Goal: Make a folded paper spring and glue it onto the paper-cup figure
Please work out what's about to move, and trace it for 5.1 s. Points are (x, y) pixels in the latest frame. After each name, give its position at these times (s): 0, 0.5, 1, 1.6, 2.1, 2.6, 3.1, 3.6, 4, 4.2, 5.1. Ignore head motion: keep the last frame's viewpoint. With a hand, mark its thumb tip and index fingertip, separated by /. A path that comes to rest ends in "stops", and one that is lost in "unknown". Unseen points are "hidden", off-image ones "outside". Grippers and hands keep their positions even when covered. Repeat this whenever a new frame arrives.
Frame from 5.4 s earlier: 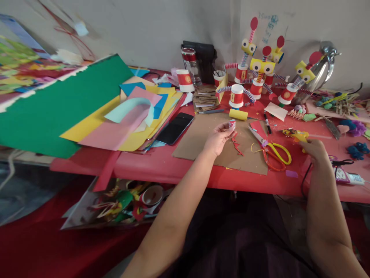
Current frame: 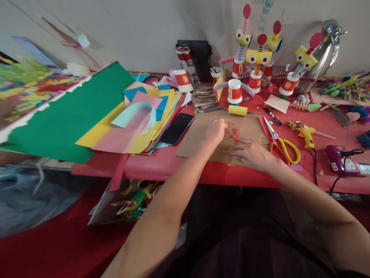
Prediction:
folded paper spring: (227, 127) (225, 125) (221, 121) (242, 124) (249, 126) (258, 116) (242, 70) (236, 74) stops
left hand: (226, 125)/(227, 129) (225, 126)/(228, 129) (219, 121)/(220, 117) (240, 123)/(240, 118) (239, 122)/(234, 123) (231, 115)/(228, 123) (223, 96)/(224, 95) (221, 99)/(223, 97) (220, 97)/(223, 99) (219, 100)/(221, 98) unknown
right hand: (237, 154)/(234, 156) (244, 130)/(244, 136) (250, 129)/(244, 125) (249, 122)/(246, 122) (249, 124)/(250, 122) (260, 112)/(258, 108) (237, 76)/(238, 68) (235, 81)/(231, 72) (235, 83)/(232, 72) (236, 82)/(232, 69) (232, 78)/(231, 69)

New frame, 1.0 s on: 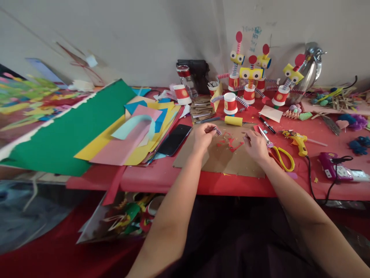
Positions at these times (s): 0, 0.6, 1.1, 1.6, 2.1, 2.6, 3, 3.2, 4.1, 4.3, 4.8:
folded paper spring: (218, 131) (237, 135) (244, 136) (252, 127) (236, 86) (231, 89) (231, 90) (230, 91) (230, 89) (233, 81) (239, 146)
left hand: (216, 132)/(216, 128) (235, 133)/(235, 129) (234, 133)/(230, 134) (227, 126)/(224, 133) (219, 108)/(220, 108) (217, 111)/(220, 109) stops
right hand: (246, 139)/(239, 135) (244, 133)/(242, 132) (244, 134)/(245, 132) (253, 123)/(252, 120) (231, 91)/(232, 84) (230, 94)/(227, 87) (231, 96)/(227, 87) (231, 96)/(227, 84) (227, 92)/(226, 84) (231, 86)/(227, 79) (238, 146)/(233, 142)

